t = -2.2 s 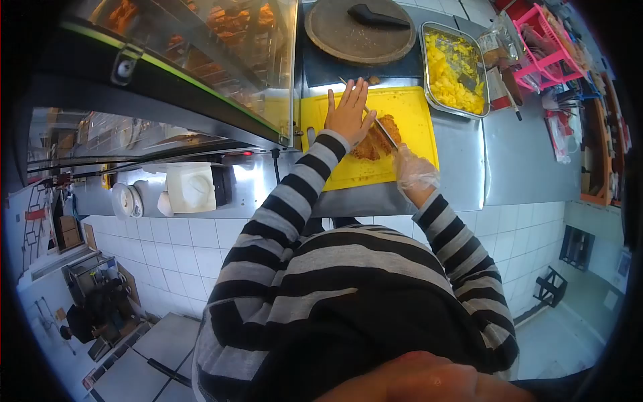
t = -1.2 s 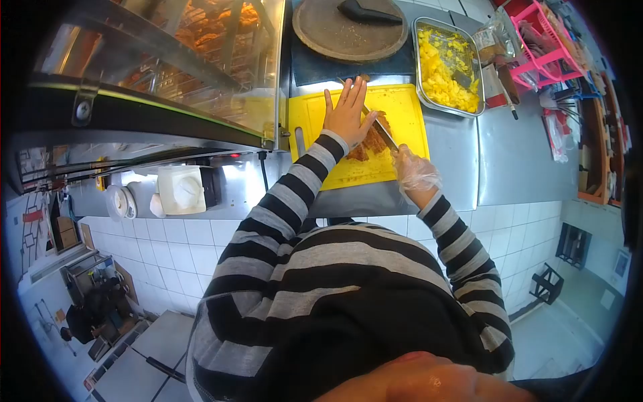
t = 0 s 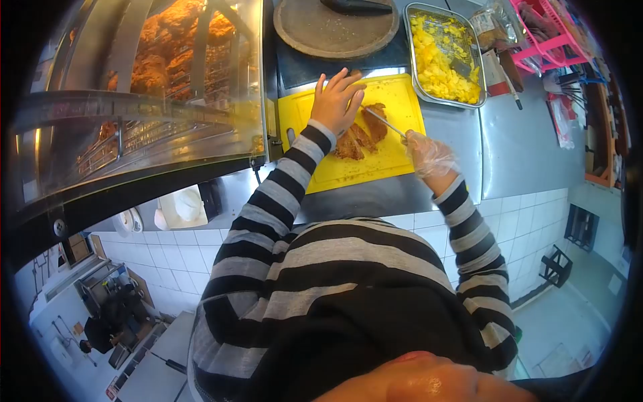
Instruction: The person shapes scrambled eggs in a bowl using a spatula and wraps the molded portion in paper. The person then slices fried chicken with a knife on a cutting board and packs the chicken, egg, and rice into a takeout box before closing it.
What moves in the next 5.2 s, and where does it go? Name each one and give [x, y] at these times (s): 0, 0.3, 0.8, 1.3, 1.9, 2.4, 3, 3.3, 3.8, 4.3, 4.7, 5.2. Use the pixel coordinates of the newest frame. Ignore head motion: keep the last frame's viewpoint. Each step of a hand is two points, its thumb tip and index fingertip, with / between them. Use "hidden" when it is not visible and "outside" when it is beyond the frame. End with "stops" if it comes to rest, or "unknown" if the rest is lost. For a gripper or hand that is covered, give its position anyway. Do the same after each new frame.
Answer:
yellow-handled knife: [390, 126] [393, 129] [386, 137] [383, 133] [367, 143] [355, 147] [344, 150] [347, 151] [372, 107] [393, 121] stops
fried chicken cutlet: [363, 133] [363, 133] [363, 133] [363, 133] [363, 133] [363, 133] [363, 133] [363, 133] [363, 133] [343, 136] stops
right hand: [410, 142]/[410, 143] [413, 148]/[418, 147] [403, 161]/[406, 161] [396, 154]/[403, 154] [376, 170]/[384, 168] [364, 178]/[370, 172] [357, 181]/[362, 173] [357, 177]/[361, 172] [396, 138]/[398, 121] [323, 148]/[338, 114] [325, 144]/[337, 129] [331, 137]/[343, 128]

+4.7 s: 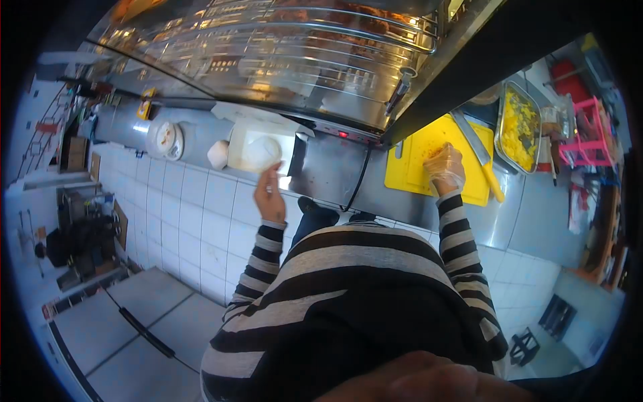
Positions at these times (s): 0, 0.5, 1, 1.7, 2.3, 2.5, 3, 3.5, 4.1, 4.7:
fried chicken cutlet: [435, 155] [436, 158] [448, 174] [367, 166] [284, 163] [309, 159] [315, 155] [326, 179] [512, 256] [535, 226]
paper takeout box: [263, 147] [262, 145] [263, 146] [276, 147] [270, 153] [291, 147] [296, 145] [311, 162] [522, 240] [541, 212]
paper-wrapped round portion: [218, 154] [218, 154] [218, 154] [218, 154] [218, 154] [218, 154] [218, 154] [221, 153] [228, 160] [474, 222]
printed paper receipt: hidden [72, 59] [72, 59] [72, 59] [72, 59] [72, 59] [94, 115] [213, 190] [238, 191] [453, 240]
left hand: [273, 172]/[279, 164] [235, 144]/[232, 131] [237, 135]/[236, 123] [254, 153]/[254, 138] [237, 148]/[238, 139] [87, 125]/[91, 115] [78, 117]/[70, 110] [225, 167]/[208, 140] [240, 165]/[227, 153] [477, 238]/[489, 212]
right hand: [432, 155]/[443, 148] [436, 151]/[447, 149] [458, 164]/[455, 162] [280, 159]/[289, 143] [290, 152]/[304, 142] [306, 148]/[323, 147] [314, 148]/[329, 143] [333, 169]/[343, 163] [518, 254]/[518, 255] [542, 238]/[541, 236]

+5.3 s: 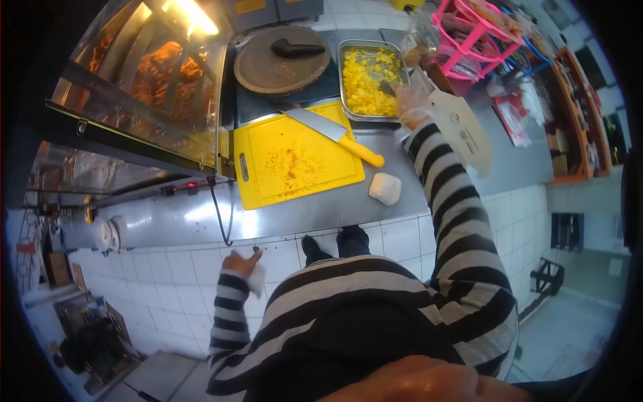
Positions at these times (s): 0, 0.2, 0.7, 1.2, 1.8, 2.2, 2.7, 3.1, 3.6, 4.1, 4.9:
printed paper receipt: [255, 278] [267, 323] hidden hidden [291, 301] [276, 297] [282, 262] [277, 165] [240, 189] [212, 213] [266, 252]
dark serving spatula: [390, 88] [385, 85] [379, 84] [378, 92] [414, 101] [432, 129] [426, 105] [385, 90] stops
left hand: [262, 253]/[236, 253] [265, 303]/[262, 305] [307, 307]/[307, 303] [314, 303]/[312, 297] [290, 289]/[290, 285] [274, 278]/[278, 279] [274, 261]/[274, 243] [331, 189]/[270, 166] [296, 202]/[236, 192] [242, 235]/[192, 223] [272, 280]/[229, 254]
right hand: [397, 93]/[395, 87] [389, 79]/[390, 78] [387, 79]/[389, 78] [383, 106]/[385, 87] [410, 105]/[418, 92] [437, 140]/[439, 116] [426, 114]/[432, 99] [311, 113]/[328, 88] [299, 222]/[272, 200] [268, 236]/[253, 219] [353, 203]/[343, 188]

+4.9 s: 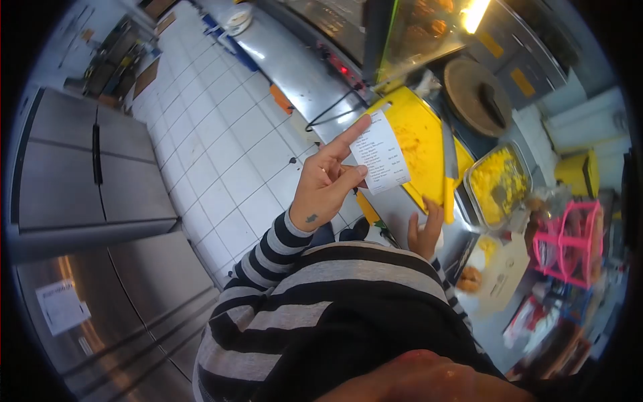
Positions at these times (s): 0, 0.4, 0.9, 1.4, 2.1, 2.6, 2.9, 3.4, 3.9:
printed paper receipt: [380, 153] [449, 244] [511, 301] [527, 311] [518, 304] [511, 306] [517, 305] [509, 304] [503, 305]
left hand: [363, 169]/[363, 121] [432, 252]/[453, 208] [500, 310]/[518, 271] [523, 320]/[538, 290] [519, 312]/[527, 284] [513, 314]/[521, 288] [517, 313]/[527, 287] [509, 312]/[517, 286] [502, 314]/[510, 288]
right hand: [416, 214]/[425, 199] [447, 287]/[460, 278] [485, 309]/[490, 305] [586, 313]/[589, 313] [567, 327]/[564, 328] [536, 320]/[536, 320] [541, 305]/[543, 305] [578, 323]/[579, 322] [585, 312]/[589, 307]

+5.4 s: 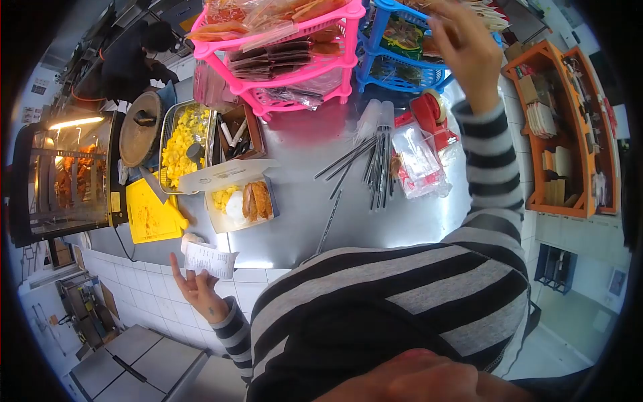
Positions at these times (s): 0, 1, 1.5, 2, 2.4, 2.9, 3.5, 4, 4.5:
printed paper receipt: [209, 260] [296, 224] [302, 194] [307, 169] [325, 172] hidden hidden hidden hidden
bunch of black straws: [374, 163] [374, 163] [374, 163] [376, 159] [371, 163] [376, 159] [397, 160] [396, 126] [384, 103]
clear plastic cup: [386, 116] [386, 116] [386, 116] [386, 116] [386, 116] [384, 110] [363, 114] [346, 126] [350, 103]
clear plastic cup of thin straws: [370, 119] [370, 119] [370, 119] [370, 119] [370, 119] [370, 115] [363, 127] [356, 140] [346, 121]
left hand: [203, 273]/[177, 254] [290, 210]/[297, 201] [318, 184]/[317, 170] [347, 175]/[335, 167] [352, 171]/[357, 167] [361, 128]/[361, 102] [357, 129]/[362, 105] [352, 129]/[349, 130] [339, 112]/[338, 118]
right hand: [432, 23]/[442, 6] [459, 92]/[456, 87] [447, 27]/[452, 22] [367, 191]/[396, 192] [362, 163]/[388, 169] [368, 166]/[382, 168] [382, 154]/[385, 162] [380, 131]/[391, 135] [403, 77]/[413, 82]

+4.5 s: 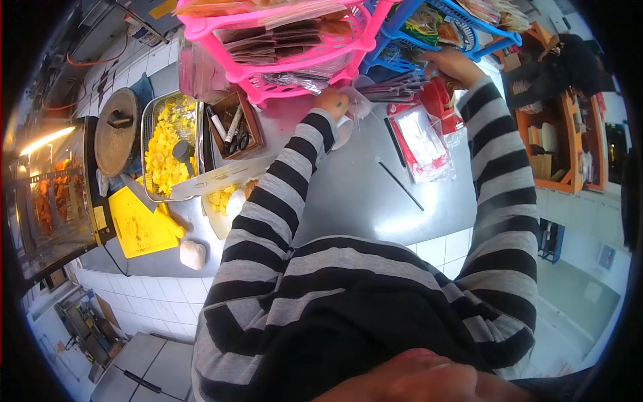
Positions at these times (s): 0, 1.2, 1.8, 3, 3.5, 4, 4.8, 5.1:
printed paper receipt: hidden [307, 254] [283, 274] [261, 305] [227, 314] [195, 280] hidden hidden
bunch of black straws: [395, 87] [386, 75] stops
brown sauce packet: hidden hidden hidden [408, 110] [303, 211] [196, 246] [210, 230] [214, 232]
left hand: [345, 96]/[342, 102] [305, 237]/[300, 225] [282, 268]/[279, 260] [257, 292]/[253, 285] [226, 304]/[228, 291] [195, 289]/[189, 264] [213, 232]/[206, 230] [218, 231]/[205, 229]
right hand: [420, 63]/[427, 67] [379, 97]/[387, 88] [304, 203]/[295, 198] [390, 106]/[395, 99] [311, 183]/[314, 177] [288, 186]/[287, 177] [418, 57]/[419, 51] [431, 72]/[432, 69]

